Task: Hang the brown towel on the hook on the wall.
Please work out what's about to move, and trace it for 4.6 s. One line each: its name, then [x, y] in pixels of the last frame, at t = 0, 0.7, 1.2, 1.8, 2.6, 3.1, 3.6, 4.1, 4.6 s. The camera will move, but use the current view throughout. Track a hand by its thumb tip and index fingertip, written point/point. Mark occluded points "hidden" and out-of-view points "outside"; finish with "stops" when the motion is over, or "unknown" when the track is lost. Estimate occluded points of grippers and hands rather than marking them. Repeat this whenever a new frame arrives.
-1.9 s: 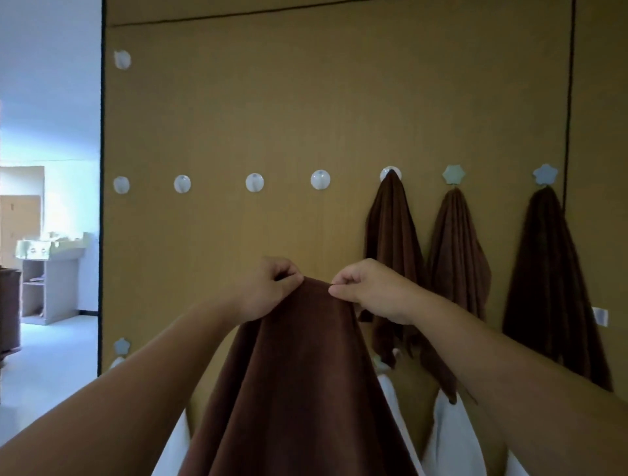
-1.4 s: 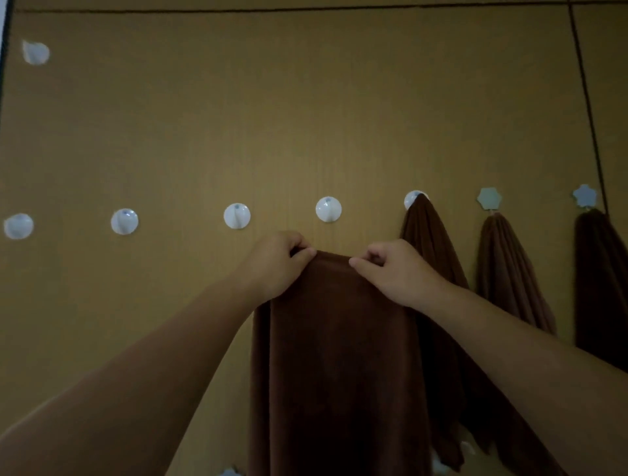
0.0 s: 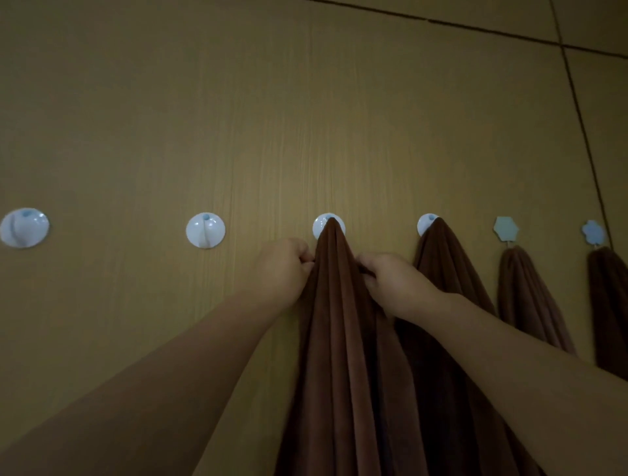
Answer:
brown towel: [345, 363] [358, 429] [358, 429] hidden hidden hidden hidden hidden hidden
left hand: [309, 260]/[310, 266] [342, 329]/[353, 327] outside unknown
right hand: [358, 269]/[346, 273] [455, 355]/[459, 367] outside unknown

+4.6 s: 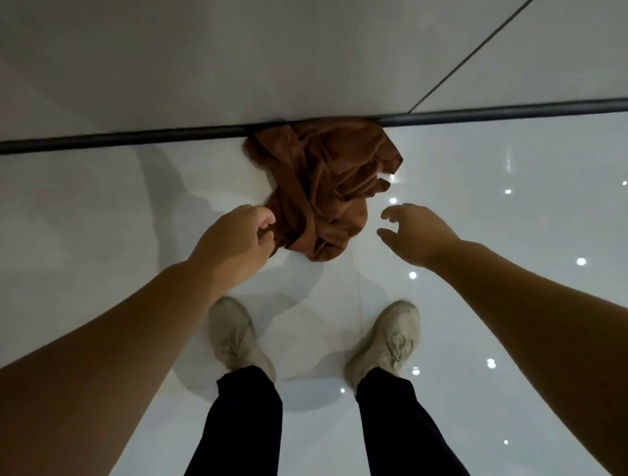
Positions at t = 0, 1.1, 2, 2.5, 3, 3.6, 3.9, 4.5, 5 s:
brown towel: [326, 184] [438, 126] hidden hidden hidden hidden hidden hidden hidden

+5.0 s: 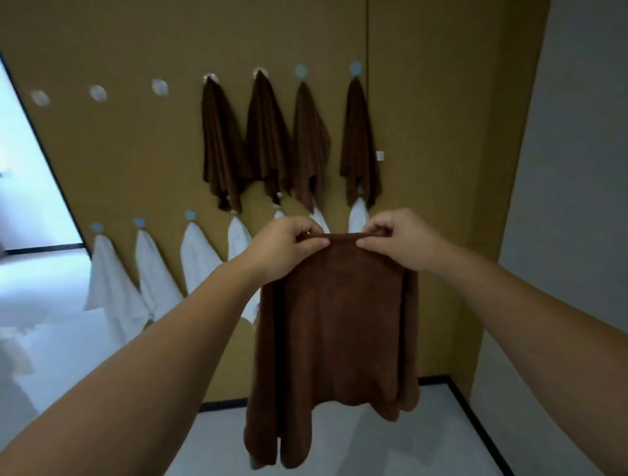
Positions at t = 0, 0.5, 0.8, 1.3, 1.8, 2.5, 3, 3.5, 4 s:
brown towel: [336, 334] [149, 288] [136, 260] [157, 199] [150, 162] [169, 134] [170, 138] [172, 147] [160, 154]
left hand: [327, 238]/[326, 243] [124, 211]/[125, 216] [111, 187]/[114, 193] [127, 143]/[131, 148] [133, 112]/[137, 114] [146, 75]/[148, 79] [149, 85]/[150, 89] [154, 109]/[157, 114] [147, 133]/[150, 134]
right hand: [357, 243]/[361, 244] [152, 205]/[156, 208] [143, 189]/[143, 189] [150, 142]/[149, 141] [151, 112]/[155, 114] [164, 76]/[167, 78] [169, 87]/[172, 90] [176, 109]/[172, 108] [183, 139]/[188, 144]

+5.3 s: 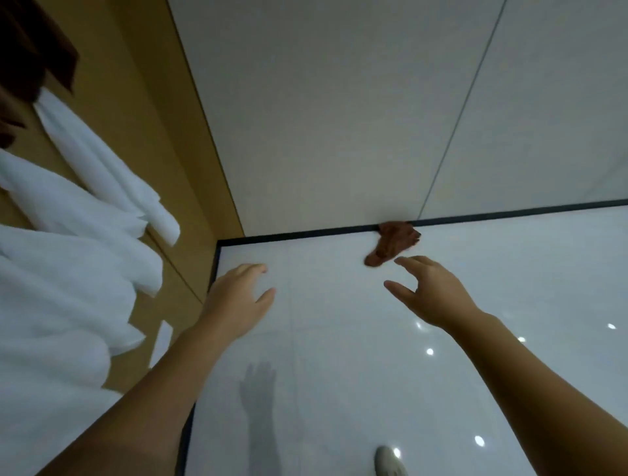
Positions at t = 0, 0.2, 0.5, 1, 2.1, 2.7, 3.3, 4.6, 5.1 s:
brown towel: [394, 241] [394, 241] [394, 241] [394, 241] [394, 241] [394, 241] [394, 241] [424, 153] [435, 98]
left hand: [273, 284]/[265, 262] [326, 300]/[314, 276] [377, 299]/[365, 277] [441, 278]/[427, 263] [453, 167]/[445, 165] [431, 173]/[423, 173] [398, 231]/[394, 231] [409, 140]/[402, 139] [439, 71]/[430, 63]
right hand: [385, 281]/[395, 256] [438, 332]/[452, 306] [488, 344]/[501, 321] [543, 279]/[546, 262] [518, 171]/[518, 170] [470, 152]/[465, 152] [415, 225]/[412, 225] [420, 129]/[420, 135] [441, 51]/[438, 56]

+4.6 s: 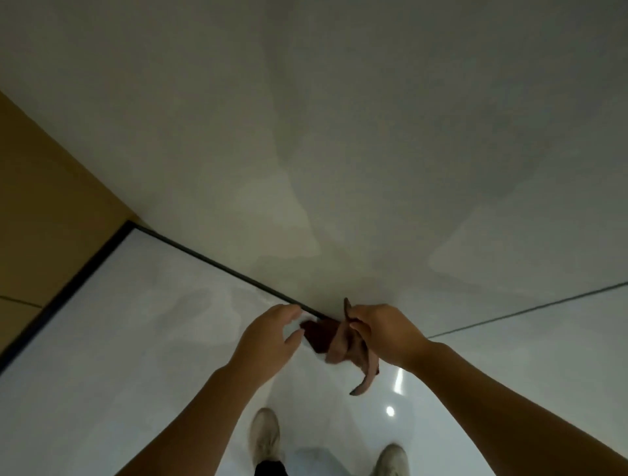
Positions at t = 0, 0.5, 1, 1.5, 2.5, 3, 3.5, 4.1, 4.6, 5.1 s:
brown towel: [353, 351] [354, 332] [323, 256] [304, 257] [231, 268] [381, 209] [264, 229] [295, 220] [152, 203] outside
left hand: [302, 329]/[301, 307] [388, 276]/[393, 205] [370, 47]/[355, 75] [386, 34]/[380, 13] unknown
right hand: [351, 315]/[350, 323] [419, 208]/[397, 221] outside/[493, 3] unknown

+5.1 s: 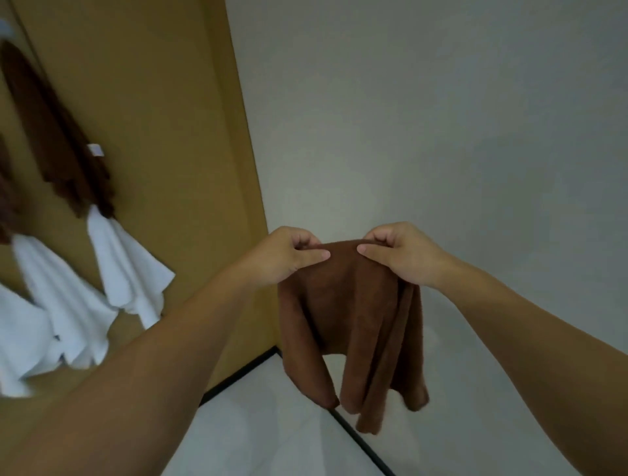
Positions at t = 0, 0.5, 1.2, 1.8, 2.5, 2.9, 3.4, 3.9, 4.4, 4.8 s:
brown towel: [353, 324] [278, 448] hidden hidden outside outside outside outside outside outside
left hand: [328, 253]/[326, 257] [178, 374]/[170, 385] unknown
right hand: [358, 244]/[358, 256] [235, 329]/[231, 341] unknown

